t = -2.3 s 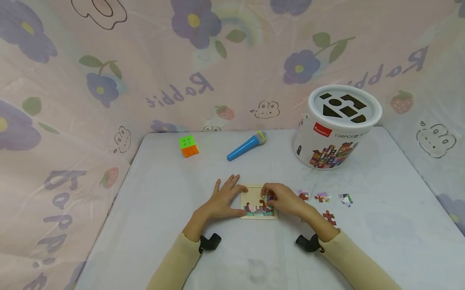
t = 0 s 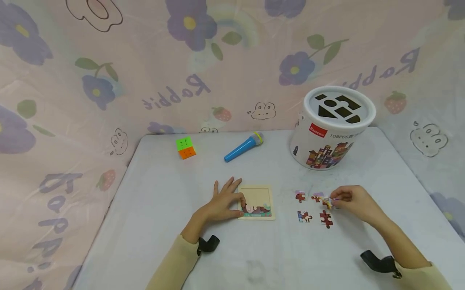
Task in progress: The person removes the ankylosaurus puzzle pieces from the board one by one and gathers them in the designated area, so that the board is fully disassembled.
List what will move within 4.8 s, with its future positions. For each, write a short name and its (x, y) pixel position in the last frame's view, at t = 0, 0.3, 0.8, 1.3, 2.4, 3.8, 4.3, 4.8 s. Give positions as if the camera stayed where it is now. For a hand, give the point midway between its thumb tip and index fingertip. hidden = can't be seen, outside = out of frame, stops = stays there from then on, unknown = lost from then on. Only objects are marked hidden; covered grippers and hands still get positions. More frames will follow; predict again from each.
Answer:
yellow, blue and brown puzzle piece: (328, 203) (347, 218) stops
green and brown corner puzzle piece: (246, 211) (246, 211) (246, 211) (246, 211) (245, 210) (248, 209) (261, 206) (297, 223)
right hand: (332, 203) (350, 216) (350, 218) (349, 214) (245, 208) (249, 205) (263, 200) (298, 216)

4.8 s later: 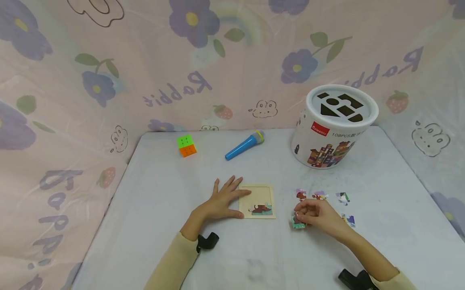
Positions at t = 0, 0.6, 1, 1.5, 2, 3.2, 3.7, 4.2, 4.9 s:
green and brown corner puzzle piece: (298, 222) (312, 237) stops
brown dinosaur legs puzzle piece: (257, 210) (257, 210) (257, 210) (257, 210) (257, 208) (268, 205) (327, 220) (333, 237) (334, 239)
right hand: (300, 215) (313, 233) (312, 233) (265, 211) (255, 211) (265, 209) (318, 225) (329, 242) (336, 243)

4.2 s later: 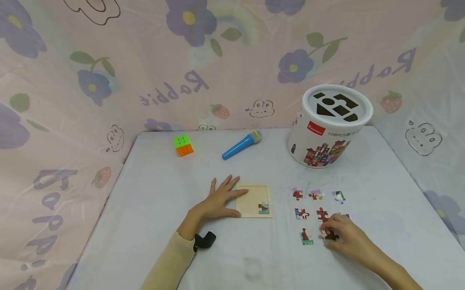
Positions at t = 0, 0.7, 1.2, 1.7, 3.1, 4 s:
teal and brown corner puzzle piece: (264, 209) (264, 209) (264, 209) (263, 208) (264, 209) (353, 239)
right hand: (325, 240) (331, 241) (306, 215) (265, 210) (263, 209) (351, 232)

